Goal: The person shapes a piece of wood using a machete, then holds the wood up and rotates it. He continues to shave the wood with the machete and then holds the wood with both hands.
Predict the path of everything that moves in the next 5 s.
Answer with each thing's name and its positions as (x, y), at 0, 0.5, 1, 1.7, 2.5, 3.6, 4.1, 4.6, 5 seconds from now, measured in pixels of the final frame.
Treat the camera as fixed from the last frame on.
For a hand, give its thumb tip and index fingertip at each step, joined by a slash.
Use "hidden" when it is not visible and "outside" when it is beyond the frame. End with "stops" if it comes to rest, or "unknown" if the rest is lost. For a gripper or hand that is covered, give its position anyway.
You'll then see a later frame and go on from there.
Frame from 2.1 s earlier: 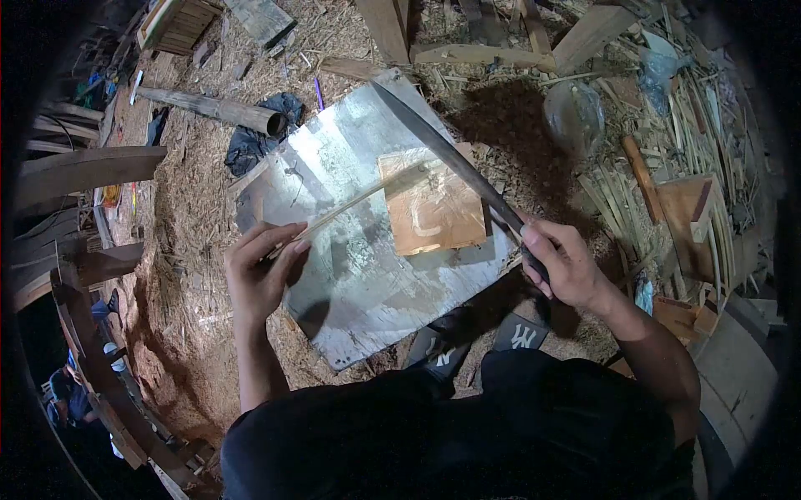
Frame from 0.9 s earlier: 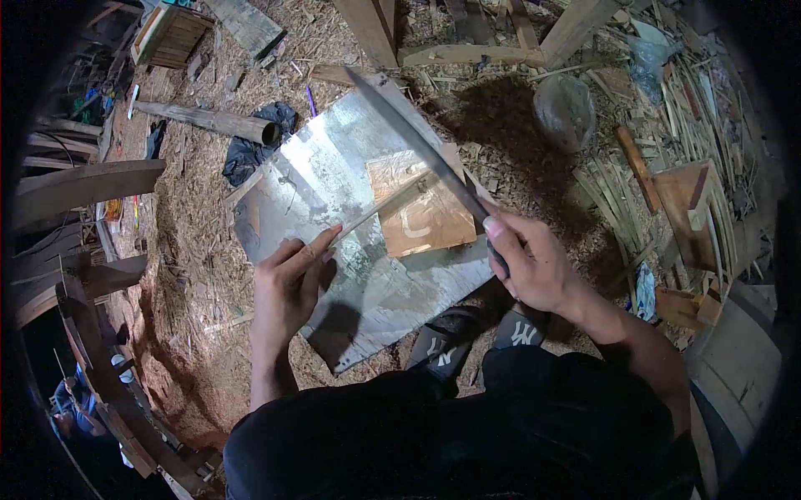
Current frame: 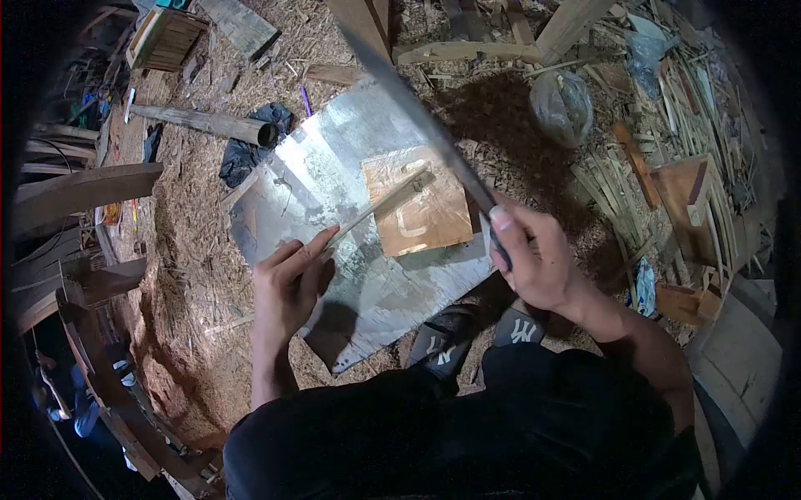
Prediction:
long dark machete: (436, 140) (434, 165) (438, 161) (429, 173) (433, 155) (428, 143) (427, 173) (427, 143) (431, 174)
left hand: (319, 257)/(332, 224) (325, 252)/(331, 222) (327, 259)/(334, 227) (331, 262)/(339, 231) stops

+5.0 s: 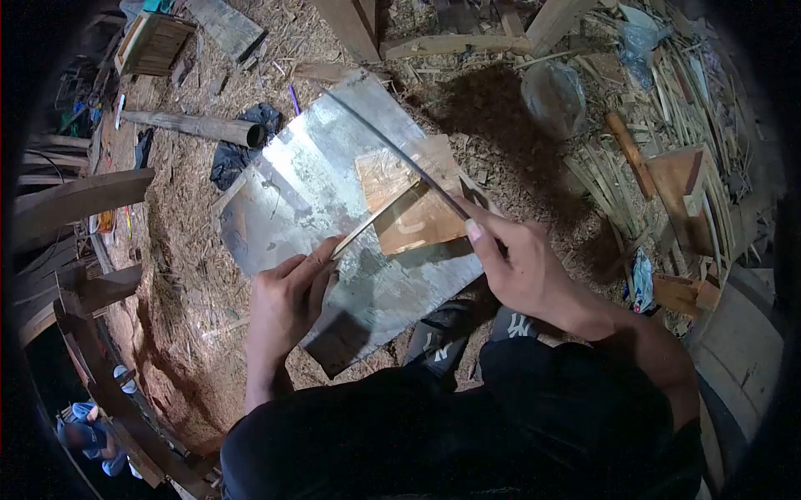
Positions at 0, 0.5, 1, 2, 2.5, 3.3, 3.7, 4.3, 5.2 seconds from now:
long dark machete: (419, 171) (416, 136) (424, 167) (429, 161) (424, 170) (448, 127) (444, 163) (435, 182) (441, 162)
right hand: (479, 221)/(457, 186) (477, 227)/(457, 195) (481, 221)/(463, 186) (489, 227)/(472, 201) (489, 234)/(466, 187) (502, 229)/(476, 185) (493, 233)/(468, 193) (509, 236)/(484, 184) (498, 240)/(475, 199)

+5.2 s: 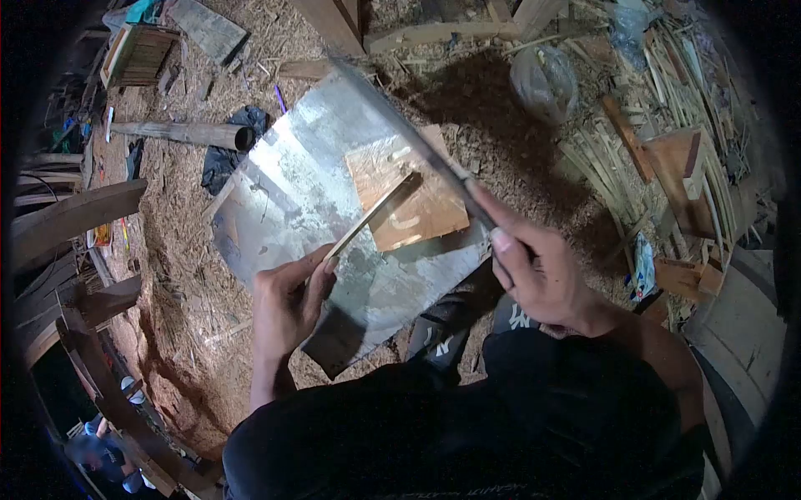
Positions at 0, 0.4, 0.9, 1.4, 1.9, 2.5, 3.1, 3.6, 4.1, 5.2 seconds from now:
long dark machete: (428, 154) (429, 160) (404, 182) (388, 191) (385, 196) (448, 137) (377, 217) (370, 227) (365, 230) (352, 266)
thin pale wooden stick: (362, 222) (369, 221) (367, 222) (376, 232) (382, 247) (379, 251) (386, 241) (387, 240) (390, 239) (396, 228)
left hand: (327, 261)/(332, 242) (322, 261)/(328, 233) (328, 261)/(328, 232) (338, 269)/(342, 255) (357, 281)/(364, 300) (350, 288)/(359, 305) (365, 280)/(378, 287) (361, 278)/(383, 269) (366, 274)/(383, 286) (363, 272)/(376, 291)
right hand: (492, 232)/(466, 190) (495, 231)/(472, 190) (494, 239)/(470, 204) (479, 246)/(452, 206) (478, 237)/(443, 203) (522, 185)/(502, 147) (474, 257)/(444, 223) (468, 262)/(433, 231) (464, 270)/(429, 236) (450, 287)/(413, 259)

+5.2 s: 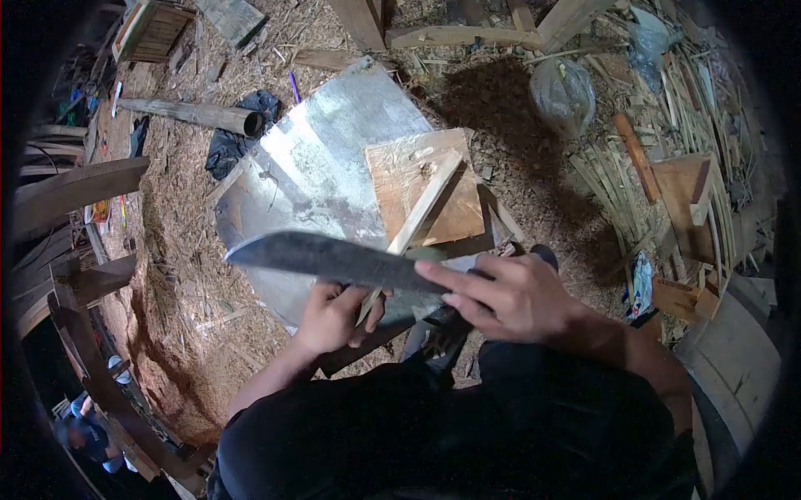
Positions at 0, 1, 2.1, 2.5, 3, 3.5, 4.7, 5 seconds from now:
long dark machete: (363, 265) (453, 118) (389, 229) (435, 159) (399, 219) (400, 207) (420, 191) (375, 272)
right hand: (460, 294)/(427, 263) (519, 204)/(507, 161) (487, 267)/(459, 230) (512, 216)/(495, 174) (489, 268)/(465, 229) (490, 262)/(465, 226) (518, 240)/(500, 200) (471, 298)/(438, 268)

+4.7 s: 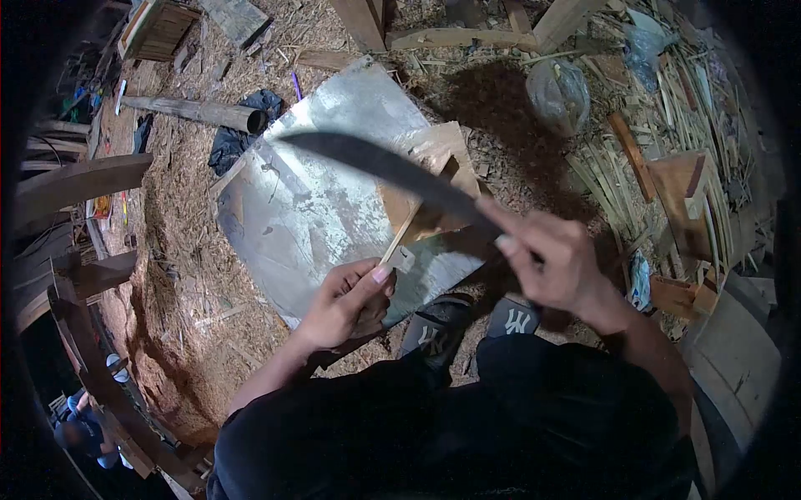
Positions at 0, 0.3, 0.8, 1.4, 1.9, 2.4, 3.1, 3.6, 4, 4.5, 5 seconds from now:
long dark machete: (416, 180) (372, 259) (387, 221) (390, 248) (431, 165) (418, 176) (449, 152) (394, 235) (423, 177) (392, 245) (409, 203)
left hand: (382, 264)/(388, 291) (384, 262)/(387, 288) (394, 267)/(393, 288) (396, 265)/(391, 290) (397, 263)/(394, 288) (392, 265)/(393, 289) (399, 265)/(398, 285) (404, 270)/(400, 288) (404, 267)/(402, 285) (397, 267)/(403, 288) (394, 257)/(409, 288)
right hand: (512, 228)/(493, 189) (466, 286)/(433, 255) (475, 264)/(452, 224) (485, 267)/(459, 232) (500, 239)/(480, 203) (499, 240)/(484, 200) (512, 216)/(505, 170) (489, 266)/(460, 234) (499, 233)/(480, 193) (487, 264)/(465, 229) (484, 252)/(465, 215)

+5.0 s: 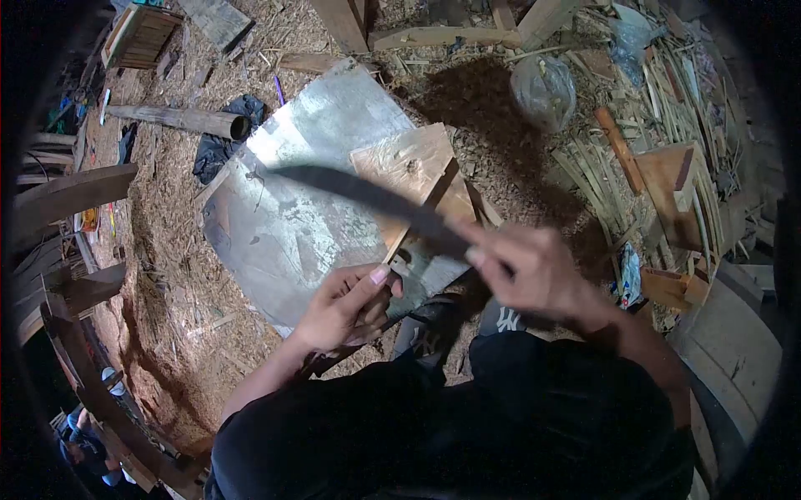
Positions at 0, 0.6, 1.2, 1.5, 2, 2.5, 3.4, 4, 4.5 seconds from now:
long dark machete: (396, 207) (392, 220) (384, 244) (441, 135) (406, 194) (446, 134) (370, 231) (351, 239) (360, 233)
thin pale wooden stick: (411, 225) (408, 222) (409, 221) (394, 212) (399, 210) (399, 214) (402, 206) (389, 194) (396, 189)
left hand: (383, 263)/(399, 293) (379, 261)/(395, 294) (381, 260)/(395, 294) (376, 260)/(387, 290) (385, 263)/(391, 282) (393, 266)/(395, 278) (365, 253)/(360, 272) (360, 248)/(370, 245) (360, 219)/(378, 232)
right hand: (473, 254)/(452, 218) (483, 241)/(466, 208) (478, 269)/(449, 242) (514, 207)/(502, 161) (483, 248)/(458, 216) (511, 196)/(500, 150) (459, 268)/(428, 229) (442, 269)/(407, 234) (449, 258)/(415, 223)

